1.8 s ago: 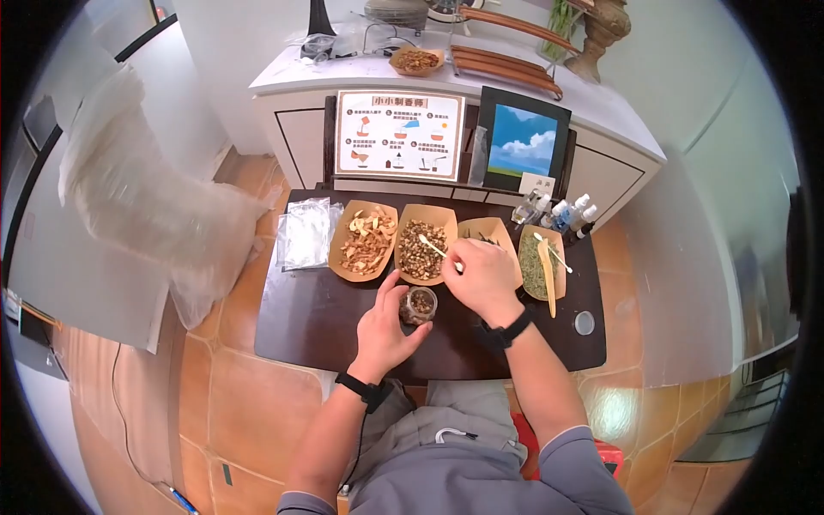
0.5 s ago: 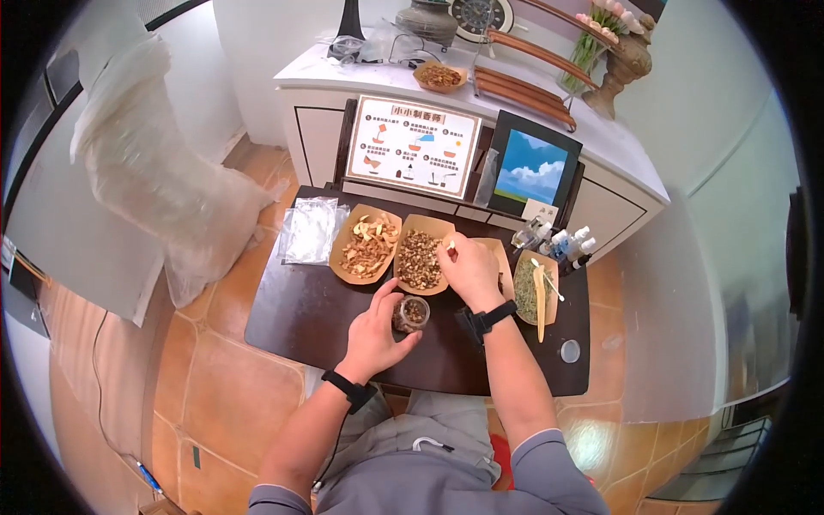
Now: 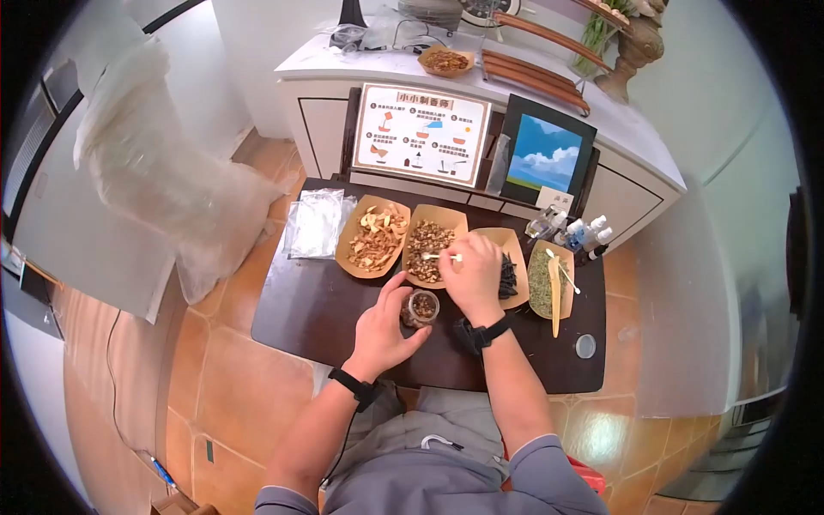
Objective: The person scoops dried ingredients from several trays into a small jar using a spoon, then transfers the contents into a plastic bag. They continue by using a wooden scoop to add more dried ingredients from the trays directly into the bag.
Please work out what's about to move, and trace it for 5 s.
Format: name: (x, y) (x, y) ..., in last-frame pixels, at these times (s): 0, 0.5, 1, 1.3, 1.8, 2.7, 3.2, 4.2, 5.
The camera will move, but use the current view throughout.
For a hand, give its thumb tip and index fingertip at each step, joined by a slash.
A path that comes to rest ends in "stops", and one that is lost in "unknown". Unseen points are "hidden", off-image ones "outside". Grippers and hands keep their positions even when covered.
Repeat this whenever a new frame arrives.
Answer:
small white plastic spoon: (443, 256) (454, 262) (464, 250) (466, 261) (481, 264) (457, 278) (466, 272) (448, 279) (453, 292)
right hand: (442, 252)/(450, 255) (454, 262)/(462, 262) (468, 250)/(472, 252) (469, 259)/(474, 264) (492, 264)/(496, 274) (473, 284)/(475, 298) (482, 280)/(485, 293) (457, 282)/(453, 298) (473, 298)/(472, 313)

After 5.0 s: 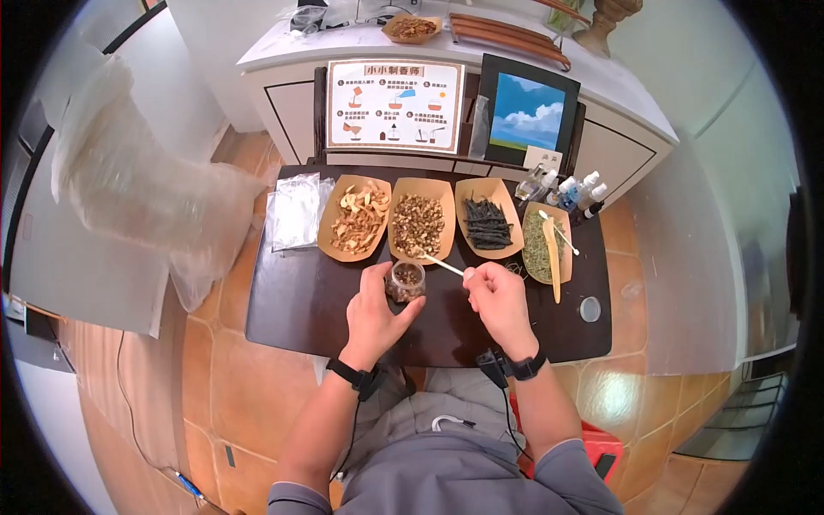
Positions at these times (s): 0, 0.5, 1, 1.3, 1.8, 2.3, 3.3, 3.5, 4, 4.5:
small white plastic spoon: (444, 265) (456, 248) (507, 234) (500, 239) stops
wooden tongs: (554, 260) (554, 260) (554, 260) (554, 260) (552, 253) (559, 252) (446, 255) (440, 257) (437, 263) (443, 257)
left hand: (419, 300)/(389, 266) (420, 300)/(389, 266) (418, 300)/(394, 267) (418, 304)/(391, 269) (417, 303)/(390, 267) (417, 302)/(389, 268) (404, 293)/(372, 258) stops
right hand: (465, 271)/(466, 287) (468, 251)/(476, 266) (513, 252)/(517, 250) (513, 260)/(522, 249) (545, 282)/(562, 264) (568, 281)/(573, 272) (458, 265)/(470, 277) (455, 268)/(468, 278) (443, 274)/(459, 278) (452, 270)/(463, 274)

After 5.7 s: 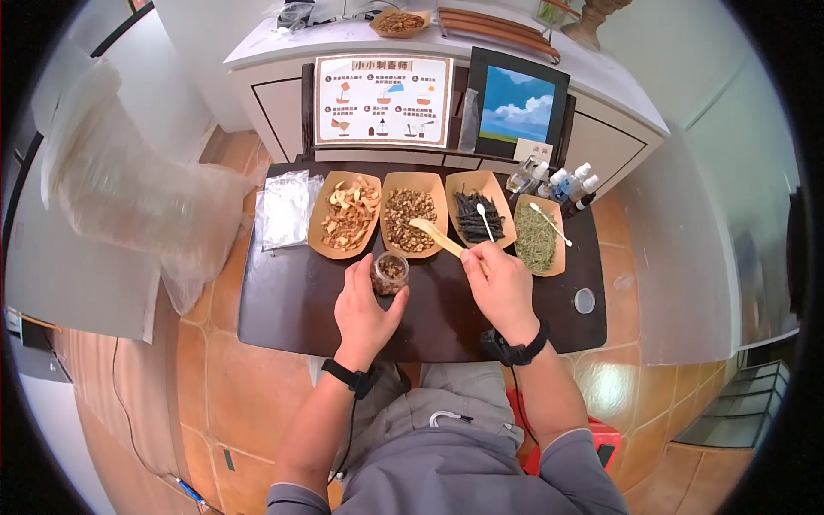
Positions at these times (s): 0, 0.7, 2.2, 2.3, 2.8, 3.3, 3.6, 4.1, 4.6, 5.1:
wooden tongs: (444, 241) (435, 248) (455, 249) (456, 242) (439, 249) (435, 255) (437, 248) (424, 287) (455, 242) (441, 233)
right hand: (465, 254)/(473, 261) (445, 258)/(459, 263) (465, 259)/(478, 267) (462, 251)/(478, 263) (447, 258)/(466, 268) (442, 266)/(456, 268) (445, 259)/(459, 263) (442, 303)/(454, 299) (468, 250)/(480, 262) (453, 244)/(468, 254)

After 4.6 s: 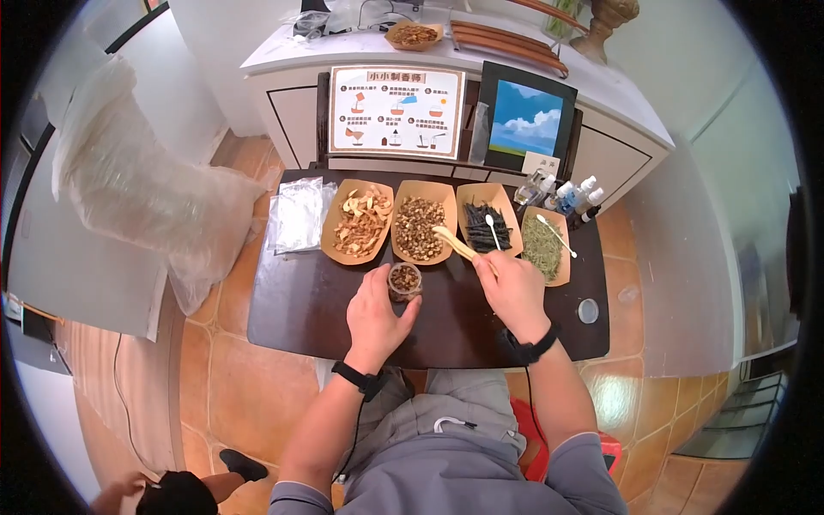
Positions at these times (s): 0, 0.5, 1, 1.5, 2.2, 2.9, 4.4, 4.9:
wooden tongs: (465, 251) (451, 242) (450, 242) (448, 245) (451, 258) (466, 247) (443, 295) (471, 253)
right hand: (477, 259)/(488, 271) (462, 253)/(477, 263) (459, 252)/(473, 256) (455, 259)/(468, 259) (464, 270)/(476, 271) (470, 256)/(486, 267) (459, 316)/(469, 310) (479, 267)/(489, 268)

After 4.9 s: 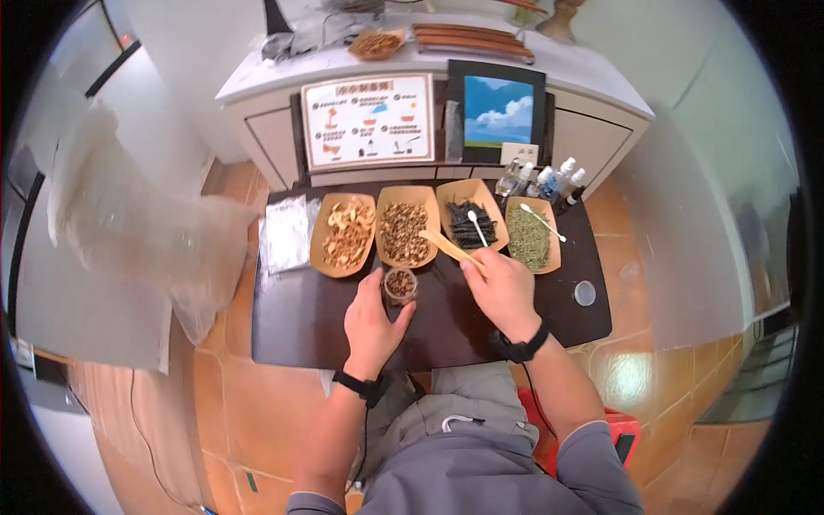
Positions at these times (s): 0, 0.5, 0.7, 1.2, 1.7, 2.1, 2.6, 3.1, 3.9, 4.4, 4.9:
wooden tongs: (453, 251) (433, 255) (431, 255) (437, 255) (435, 293) (444, 266) (442, 261) (439, 255) (446, 248) stops
right hand: (463, 263)/(473, 263) (440, 264)/(457, 267) (436, 266)/(452, 266) (447, 264)/(456, 265) (453, 308)/(463, 305) (457, 279)/(470, 276) (452, 275)/(467, 271) (451, 270)/(464, 265) (457, 254)/(472, 261) stops

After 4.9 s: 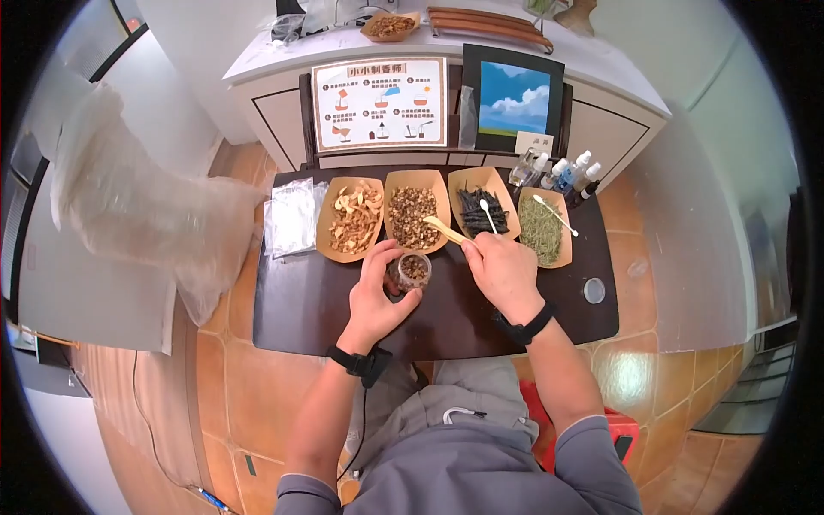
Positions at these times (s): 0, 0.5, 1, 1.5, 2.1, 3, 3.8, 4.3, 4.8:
small clear jar: (411, 272) (409, 272) (405, 266) (402, 256) (408, 253) (408, 248) (402, 253) (417, 271) (420, 276)
small white plastic spoon: (493, 225) (493, 225) (493, 225) (493, 225) (470, 226) (480, 229) (495, 214) stops
wooden tongs: (453, 236) (450, 240) (451, 238) (451, 232) (451, 223) (483, 235) (492, 218) (457, 234) (462, 234)
left hand: (417, 294)/(400, 253) (414, 294)/(396, 254) (411, 286)/(394, 245) (408, 276)/(390, 236) (416, 272)/(394, 234) (416, 267)/(396, 230) (415, 269)/(390, 233) (420, 292)/(407, 251) (423, 293)/(399, 248)
right hand: (465, 244)/(482, 255) (460, 248)/(476, 256) (461, 249)/(477, 258) (468, 247)/(476, 251) (471, 238)/(478, 241) (498, 253)/(505, 249) (503, 238)/(513, 234) (468, 248)/(478, 246) (471, 247)/(483, 248)

